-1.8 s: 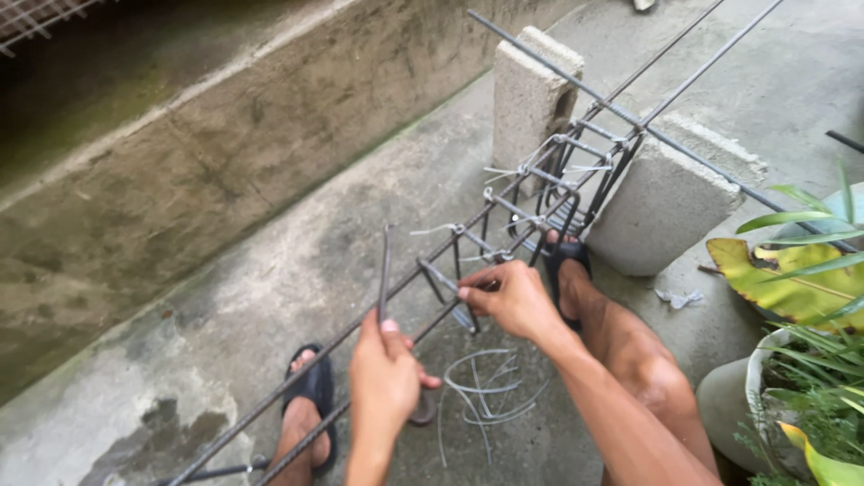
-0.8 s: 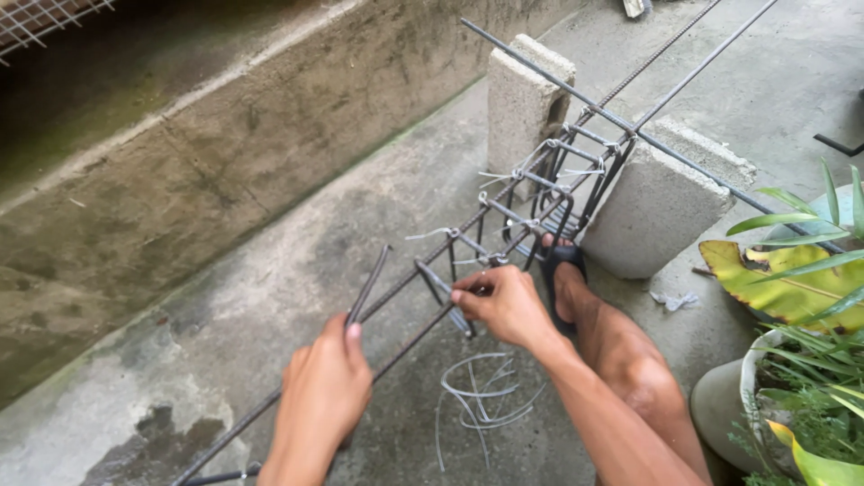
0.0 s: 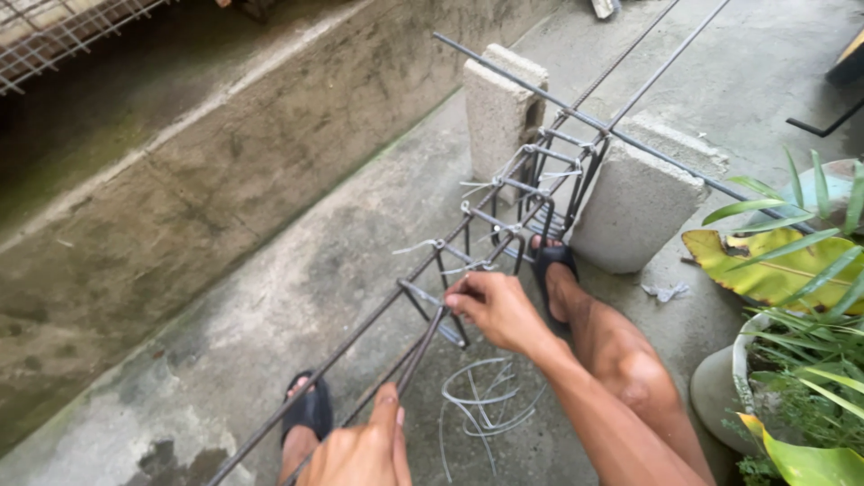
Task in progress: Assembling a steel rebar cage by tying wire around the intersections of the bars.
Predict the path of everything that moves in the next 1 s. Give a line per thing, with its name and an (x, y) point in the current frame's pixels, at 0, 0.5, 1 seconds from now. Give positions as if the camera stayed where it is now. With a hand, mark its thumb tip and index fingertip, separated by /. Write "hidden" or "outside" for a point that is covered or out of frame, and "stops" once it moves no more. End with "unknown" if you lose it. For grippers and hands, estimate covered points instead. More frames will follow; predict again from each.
bent rebar tying hook: (406, 375) (397, 388) (367, 345)
left hand: (392, 424)/(387, 390) (382, 427)/(381, 396) (351, 365)/(372, 355)

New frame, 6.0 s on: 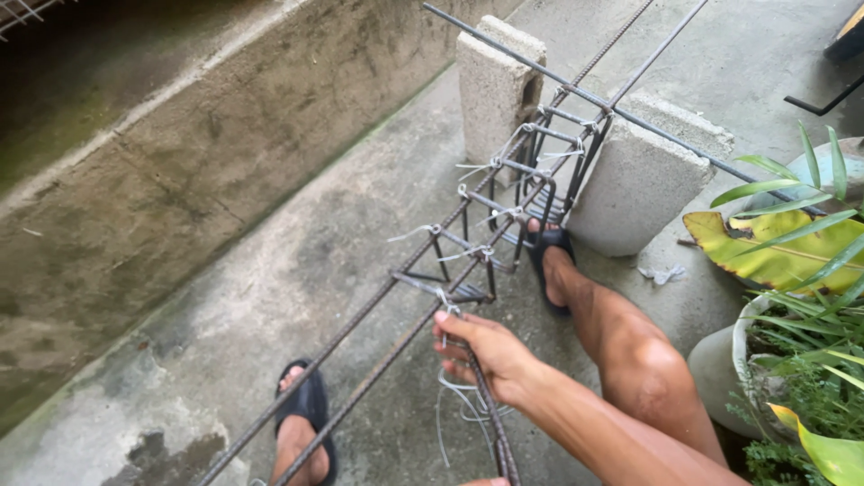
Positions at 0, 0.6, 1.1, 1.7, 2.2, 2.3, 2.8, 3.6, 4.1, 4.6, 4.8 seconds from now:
bent rebar tying hook: hidden (490, 411) (512, 395) (492, 391) (487, 390) (486, 390) (473, 395) (441, 414) (412, 440) (274, 407) (278, 364)
right hand: (443, 322)/(441, 328) (458, 325)/(439, 309) (460, 320)/(432, 332) (440, 320)/(478, 304) (431, 306)/(454, 302) (428, 305)/(457, 302) (427, 298)/(458, 302) (426, 307)/(458, 306) (431, 309)/(460, 302) (401, 412)/(425, 409) (408, 393)/(436, 435)

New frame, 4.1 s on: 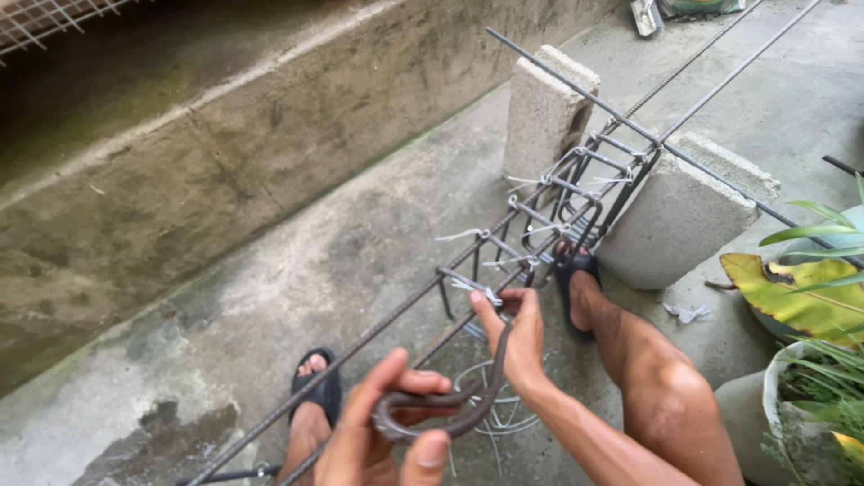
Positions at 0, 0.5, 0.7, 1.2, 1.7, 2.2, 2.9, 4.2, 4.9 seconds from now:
bent rebar tying hook: (486, 398) (340, 362) (344, 325) (371, 301) (425, 293) (409, 318) (415, 282) (249, 319) (278, 373)
short silver tie wire: (481, 290) (481, 290) (481, 290) (481, 290) hidden hidden hidden (460, 280) (464, 288)
left hand: (435, 434)/(391, 360) (254, 389)/(238, 376) (358, 372)/(330, 329) (379, 344)/(373, 323) (424, 333)/(412, 310) (405, 326)/(415, 317) (413, 294)/(421, 292) (265, 348)/(271, 356) (230, 444)/(275, 413)
right hand: (477, 301)/(503, 300) (449, 389)/(471, 390) (455, 373)/(476, 419) (456, 366)/(454, 341) (467, 284)/(471, 278) (468, 282)/(473, 279) (470, 284)/(471, 283) (479, 303)/(468, 291) (473, 314)/(461, 301)

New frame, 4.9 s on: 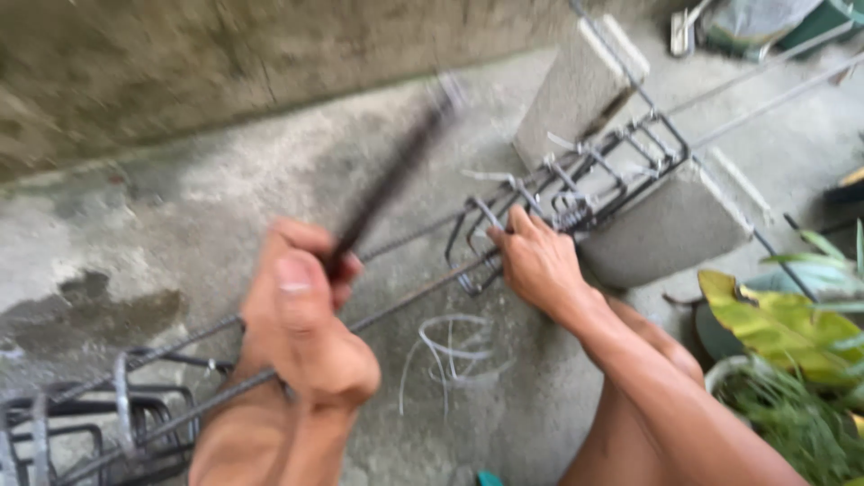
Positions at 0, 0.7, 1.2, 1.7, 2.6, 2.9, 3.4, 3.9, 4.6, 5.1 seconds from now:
bent rebar tying hook: (367, 209) (455, 279) (527, 249) (432, 157) (383, 178) (347, 186) (451, 218) (421, 207) (479, 224) (472, 217)
short silver tie wire: hidden hidden hidden (462, 352) (441, 349) (471, 289) (615, 245) (504, 204) (539, 256) (551, 185)
left hand: (305, 266)/(343, 258) (531, 369)/(517, 355) (509, 310)/(508, 310) (430, 250)/(444, 265) (393, 257)/(405, 269) (387, 246)/(399, 263) (475, 273)/(482, 268) (462, 256)/(465, 259) (506, 278)/(508, 279) (502, 272)/(509, 280)
right hand: (505, 250)/(495, 235) (465, 253)/(442, 268) (581, 254)/(535, 263) (449, 346)/(452, 345) (468, 366)/(468, 365) (506, 247)/(494, 250) (643, 159)/(620, 172) (568, 143)/(531, 159) (588, 136)/(559, 176) (606, 153)/(555, 139)

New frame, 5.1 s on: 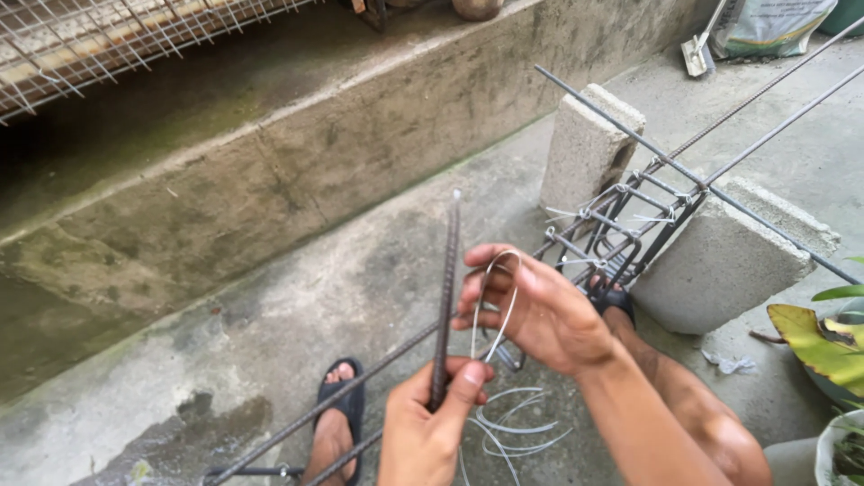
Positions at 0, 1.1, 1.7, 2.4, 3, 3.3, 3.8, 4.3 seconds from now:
bent rebar tying hook: (444, 331) (442, 346) (475, 344) (471, 338) (337, 311) (370, 324) (418, 349) (410, 343)
short silver tie wire: (495, 300) (493, 325) (529, 340) (509, 360) (454, 334) (456, 333) (460, 350) (452, 366)
left hand: (477, 380)/(490, 383) (481, 404)/(482, 408) (507, 416)/(507, 419) (495, 410)/(498, 410) (399, 389)/(401, 383) (421, 390)/(420, 389) (436, 400)/(434, 408) (430, 397)/(429, 399)
right hand: (518, 279)/(477, 272) (508, 325)/(472, 295) (566, 312)/(541, 298) (539, 294)/(517, 300) (499, 294)/(474, 291) (489, 288)/(455, 284) (467, 311)/(446, 325) (449, 346)/(435, 361)

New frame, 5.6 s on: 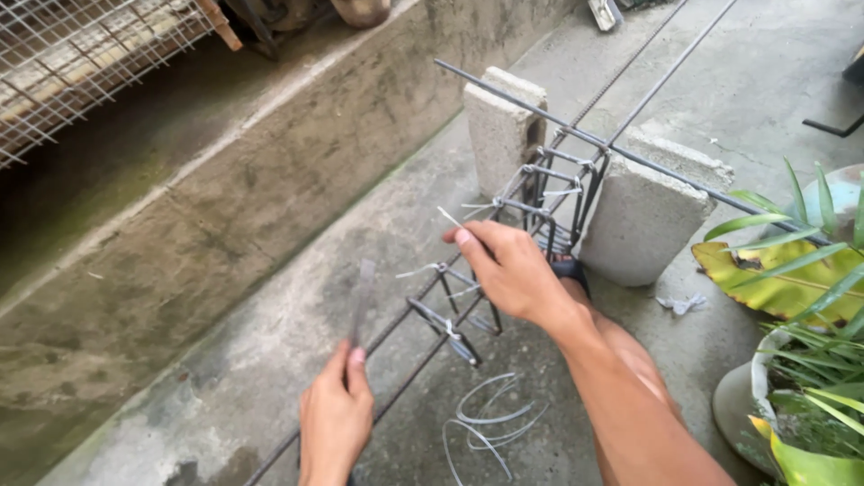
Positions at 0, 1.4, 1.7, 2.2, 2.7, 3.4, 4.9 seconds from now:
bent rebar tying hook: (358, 331) (347, 355) (341, 374) (334, 392) (340, 391) (333, 390) (312, 348)
short silver tie wire: (451, 220) (412, 296) (413, 298) (416, 300) (415, 307) (413, 299) (406, 299)
left hand: (366, 368)/(359, 355) (344, 389)/(332, 360) (344, 404)/(333, 377) (342, 409)/(331, 379) (346, 414)/(338, 380) (336, 411)/(337, 382) (301, 366)/(320, 347)
right hand: (462, 239)/(450, 240) (412, 288)/(419, 289) (414, 296)/(425, 300) (416, 293)/(426, 289) (411, 298)/(417, 291) (415, 304)/(428, 298) (410, 334)/(415, 332)

